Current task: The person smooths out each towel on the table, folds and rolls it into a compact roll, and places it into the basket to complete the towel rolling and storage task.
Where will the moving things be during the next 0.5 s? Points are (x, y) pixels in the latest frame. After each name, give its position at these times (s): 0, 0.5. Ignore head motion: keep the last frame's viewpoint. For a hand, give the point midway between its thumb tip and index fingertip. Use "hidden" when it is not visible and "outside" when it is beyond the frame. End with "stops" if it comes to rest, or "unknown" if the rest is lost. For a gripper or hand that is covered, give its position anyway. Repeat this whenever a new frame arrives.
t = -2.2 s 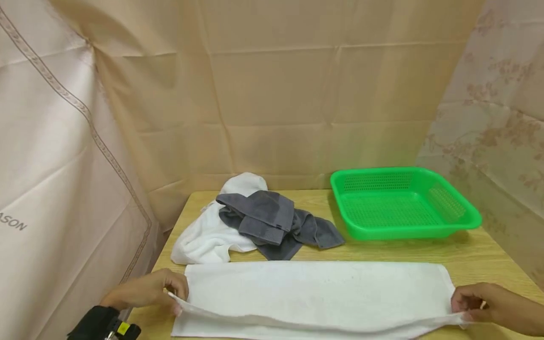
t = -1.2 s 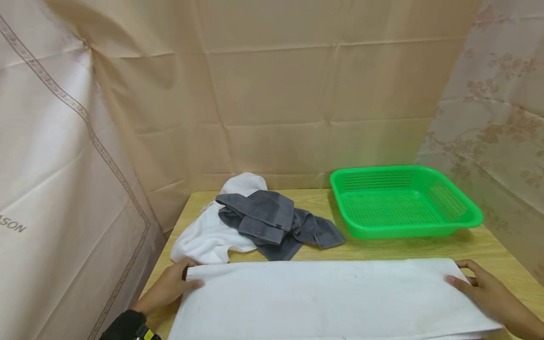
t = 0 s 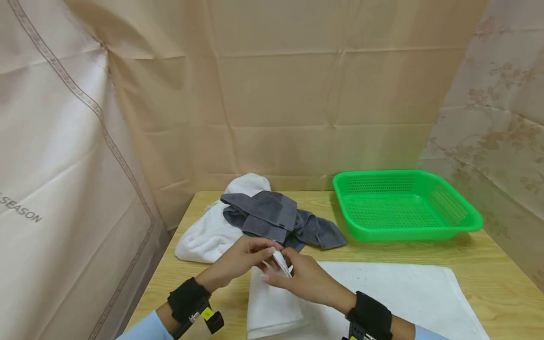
white towel: (361, 298) (334, 299)
left hand: (278, 249) (285, 266)
right hand: (274, 264) (306, 249)

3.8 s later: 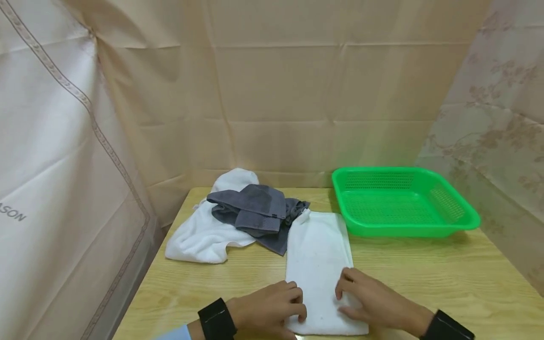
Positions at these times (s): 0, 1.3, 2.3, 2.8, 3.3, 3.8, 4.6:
left hand: (301, 330) (297, 302) (297, 297) (297, 305) (296, 305) (296, 301) (296, 310)
right hand: (337, 303) (353, 311) (359, 303) (356, 308) (359, 315) (358, 317) (355, 314)

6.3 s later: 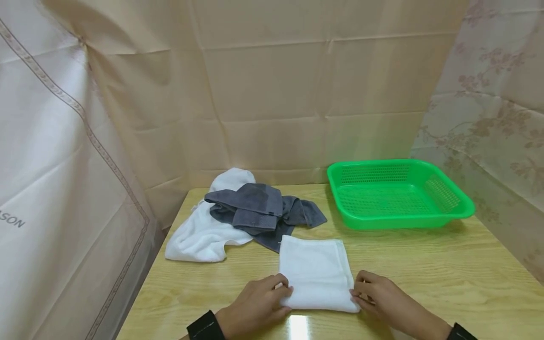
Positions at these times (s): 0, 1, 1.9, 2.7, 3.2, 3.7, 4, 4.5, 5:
left hand: (293, 302) (293, 294) (291, 301) (288, 287) (288, 285) (289, 291) (286, 286) (288, 284) (286, 289)
right hand: (352, 299) (349, 302) (351, 306) (349, 287) (349, 288) (348, 296) (345, 294) (347, 287) (347, 295)

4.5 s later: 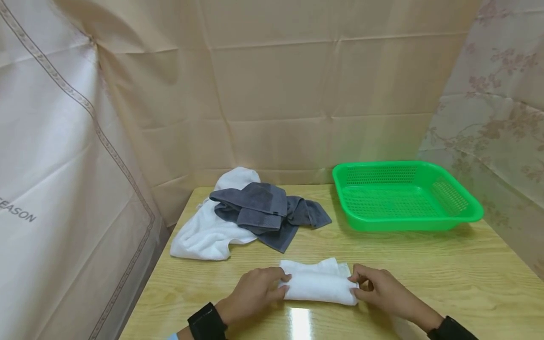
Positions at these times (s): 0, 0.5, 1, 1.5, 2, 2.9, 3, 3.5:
white towel: (318, 284) (317, 284) (317, 287) (316, 283) (313, 281) (310, 266) (311, 262) (340, 201)
left hand: (291, 284) (289, 289) (291, 283) (297, 287) (293, 286) (292, 264) (294, 259) (317, 223)
right hand: (351, 289) (351, 297) (345, 283) (341, 274) (333, 271) (323, 266) (325, 262) (359, 211)

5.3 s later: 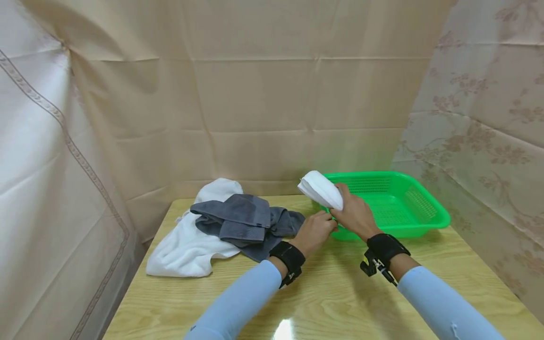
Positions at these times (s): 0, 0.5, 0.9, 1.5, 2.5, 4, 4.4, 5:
white towel: (321, 191) (323, 189) (327, 188) (337, 187) (340, 191) (333, 200) stops
right hand: (335, 196) (336, 194) (338, 194) (348, 192) (351, 195) (342, 204) (340, 205) (339, 208)

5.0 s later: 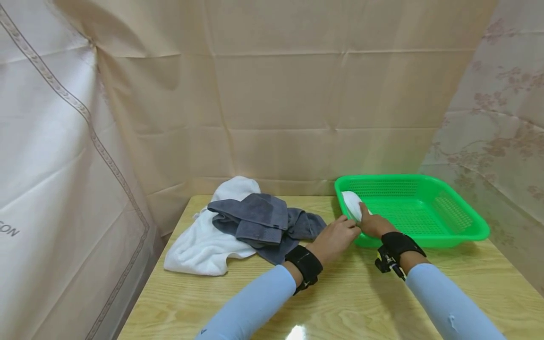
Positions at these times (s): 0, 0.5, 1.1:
left hand: (359, 237) (358, 236) (267, 215)
right hand: (361, 212) (360, 210) (349, 201)

